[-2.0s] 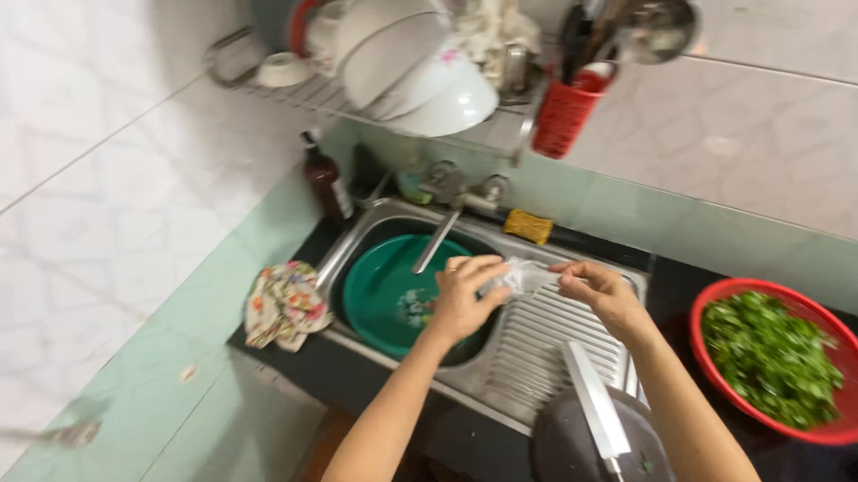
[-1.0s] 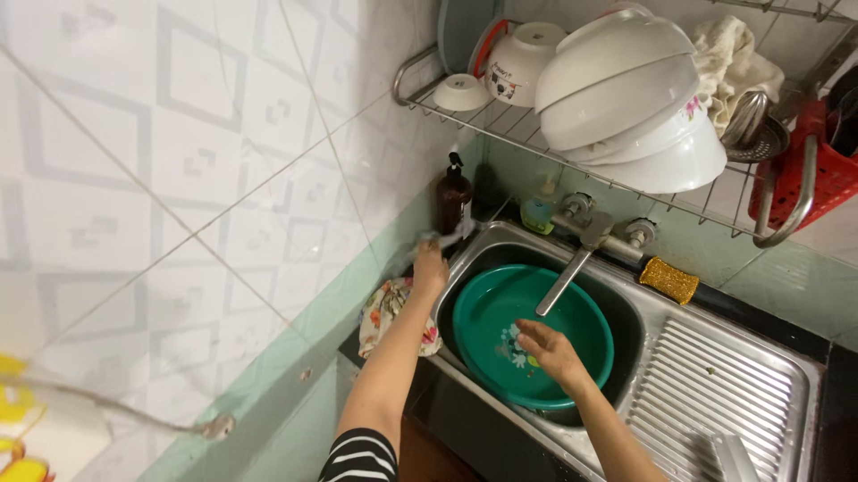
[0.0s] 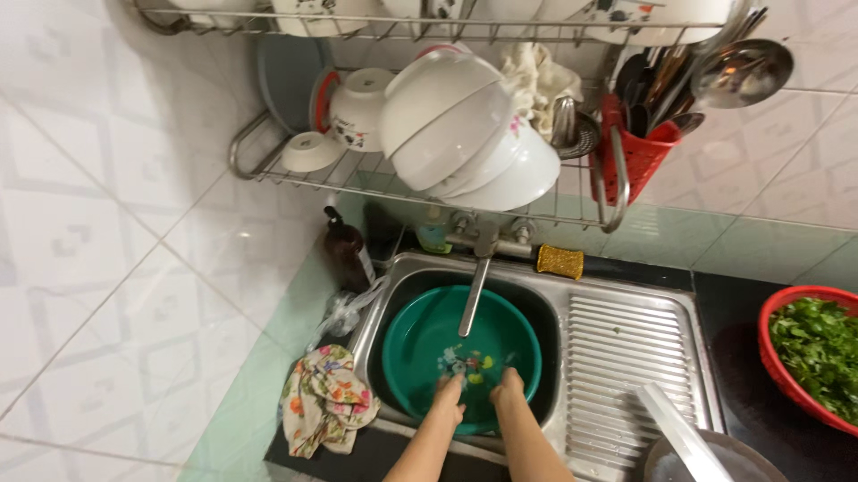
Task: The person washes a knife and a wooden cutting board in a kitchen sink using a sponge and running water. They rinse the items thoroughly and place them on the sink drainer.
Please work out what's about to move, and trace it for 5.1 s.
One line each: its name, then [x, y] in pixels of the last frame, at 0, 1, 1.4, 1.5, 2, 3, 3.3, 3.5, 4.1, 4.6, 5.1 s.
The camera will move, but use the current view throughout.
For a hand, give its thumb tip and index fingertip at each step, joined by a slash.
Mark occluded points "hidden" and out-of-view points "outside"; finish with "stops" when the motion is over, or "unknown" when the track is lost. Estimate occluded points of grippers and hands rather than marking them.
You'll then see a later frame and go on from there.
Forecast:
yellow sponge: [560, 261] [560, 261] [561, 276] [601, 270] [656, 279] [534, 223] [551, 254] [626, 251] [541, 277] [653, 279] [544, 302]
left hand: [463, 368]/[454, 368] [471, 354]/[456, 368] [455, 360]/[442, 372] [451, 358]/[437, 370] [443, 358]/[436, 372] [517, 288]/[520, 283] [494, 346]/[492, 343] [466, 350]/[456, 352] [528, 291]/[545, 294] [566, 293]/[566, 287] [480, 353]/[469, 348]
right hand: [500, 361]/[492, 356] [568, 290]/[578, 257] [579, 282]/[580, 272] [617, 278]/[622, 272] [650, 292]/[671, 268] [552, 228]/[531, 209] [569, 259]/[560, 246] [637, 263]/[631, 242] [550, 290]/[546, 275] [666, 295]/[660, 282] [564, 300]/[557, 290]

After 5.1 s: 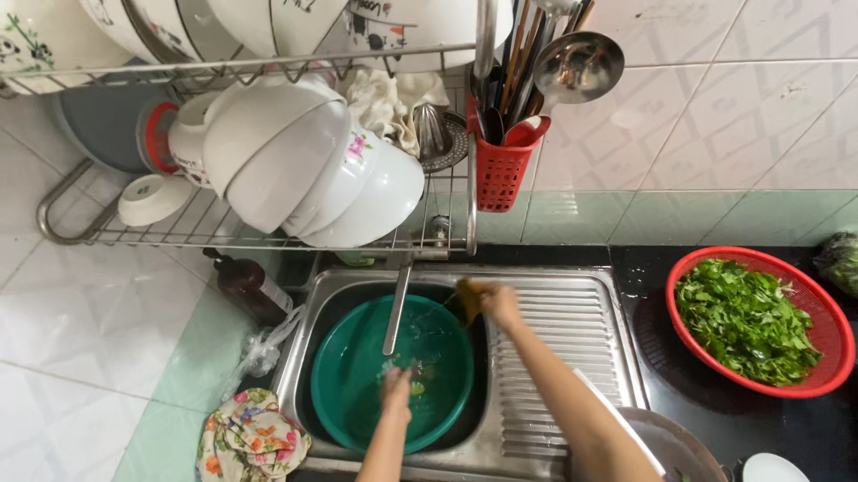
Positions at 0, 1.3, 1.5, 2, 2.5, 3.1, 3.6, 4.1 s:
yellow sponge: [468, 299] [562, 269] [477, 280] [570, 236] [461, 272] [629, 256] [464, 292] [472, 268]
left hand: [411, 363]/[402, 358] [394, 346]/[404, 346] [450, 293]/[461, 289] [422, 325]/[421, 318] [411, 366]/[409, 359] [413, 364]/[409, 358] [398, 378]/[388, 374] [386, 381]/[375, 384]
right hand: [486, 294]/[480, 284] [564, 279]/[560, 264] [488, 290]/[483, 278] [573, 250]/[573, 233] [470, 280]/[463, 270] [630, 263]/[630, 247] [473, 295]/[469, 286] [482, 292]/[477, 275]

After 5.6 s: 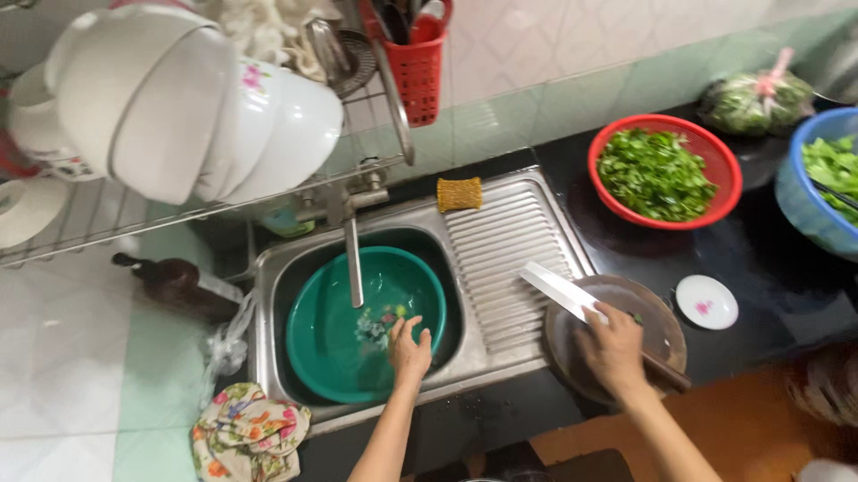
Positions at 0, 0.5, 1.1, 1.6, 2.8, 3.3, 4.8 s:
cleaver knife with wooden handle: [570, 297] [599, 305] [625, 311] [559, 282] [400, 292] [378, 326] [274, 289]
round wooden cutting board: [615, 335] [615, 335] [627, 335] [562, 313] [484, 280] stops
left hand: [428, 330]/[419, 315] [554, 338]/[541, 319] [578, 320]/[553, 296] [516, 316]/[493, 295] [397, 327]/[393, 327] [387, 328]/[389, 328] [290, 335]/[291, 321]
right hand: [577, 333]/[578, 307] [648, 356]/[663, 340] [659, 369]/[681, 363] [599, 330]/[619, 317] [451, 308]/[444, 289] [400, 315]/[399, 303] [265, 173]/[274, 169]

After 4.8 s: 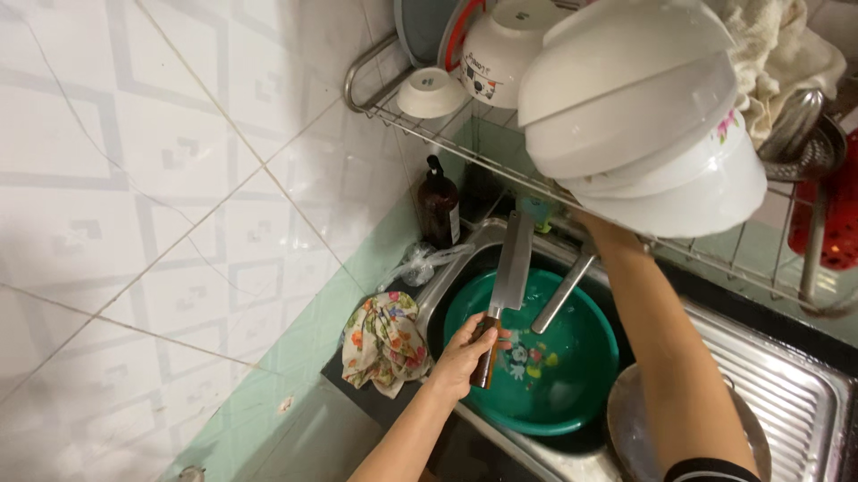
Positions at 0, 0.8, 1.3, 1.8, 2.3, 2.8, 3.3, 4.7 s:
yellow sponge: hidden hidden hidden [786, 333] [851, 386] hidden hidden [766, 285]
cleaver knife with wooden handle: [508, 281] [502, 274] [523, 331] [636, 412] [725, 430] [777, 416] [789, 418] [666, 404]
green dish soap bottle: [536, 208] [544, 205] [584, 233] [735, 349] [804, 403] [833, 425] [836, 427] [743, 310]
left hand: [496, 330]/[499, 316] [489, 326]/[492, 313] [491, 392]/[500, 376] [583, 457]/[590, 443] [675, 475]/[680, 462] [726, 460]/[729, 445] [738, 460]/[741, 447] [622, 454]/[630, 444]
right hand: [569, 183]/[577, 185] [559, 186]/[565, 178] [654, 223]/[670, 206] [782, 334]/[789, 324] [855, 388]/outside outside outside [759, 288]/[776, 278]

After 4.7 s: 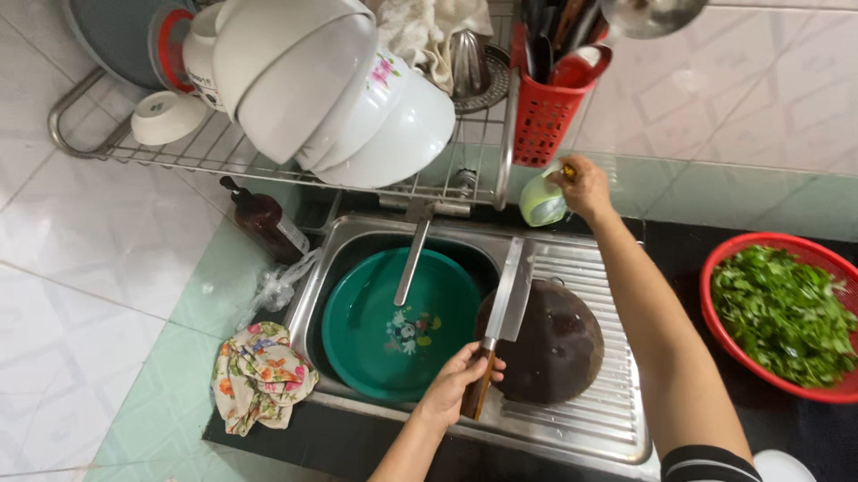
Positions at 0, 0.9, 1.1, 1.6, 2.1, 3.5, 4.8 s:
yellow sponge: [568, 171] [587, 254] [588, 296] [518, 325] [521, 322] [556, 305] [507, 331]
cleaver knife with wooden handle: [507, 301] [512, 321] [516, 346] [505, 362] [505, 360] [512, 339] [530, 327]
green dish soap bottle: [543, 199] [499, 198] stops
left hand: [486, 359]/[494, 347] [486, 377]/[493, 364] [486, 397]/[493, 384] [481, 402]/[488, 391] [479, 400]/[487, 389] [472, 371]/[478, 345] [474, 379]/[482, 348]
right hand: [551, 177]/[559, 164] [579, 260]/[593, 231] [592, 301]/[586, 276] [532, 347]/[518, 331] [536, 354]/[522, 339] [565, 330]/[558, 312] [522, 360]/[508, 337]

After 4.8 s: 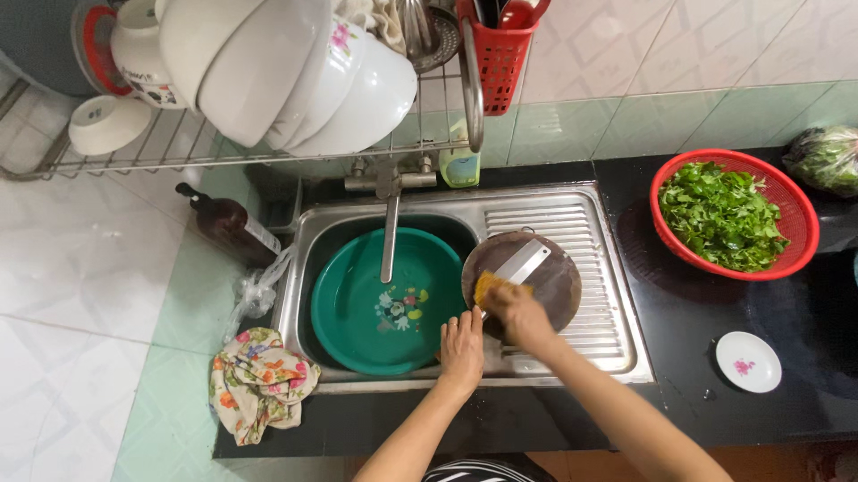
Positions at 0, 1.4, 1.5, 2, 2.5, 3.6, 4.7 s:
yellow sponge: [493, 288] [514, 277] [521, 256] [535, 243] [537, 300] [488, 257] [526, 285]
cleaver knife with wooden handle: [516, 272] [509, 289] [507, 292] [426, 293] [374, 306] [366, 311] [366, 311]
left hand: [472, 337]/[474, 307] [490, 335]/[485, 320] [490, 334]/[486, 320] [410, 356]/[408, 326] [372, 336]/[372, 317] [496, 287]/[494, 266] [499, 340]/[473, 278]
right hand: [512, 311]/[495, 293] [534, 301]/[507, 288] [542, 283]/[517, 268] [541, 266]/[535, 245] [554, 318]/[530, 303] [501, 291]/[492, 269] [560, 309]/[529, 282]

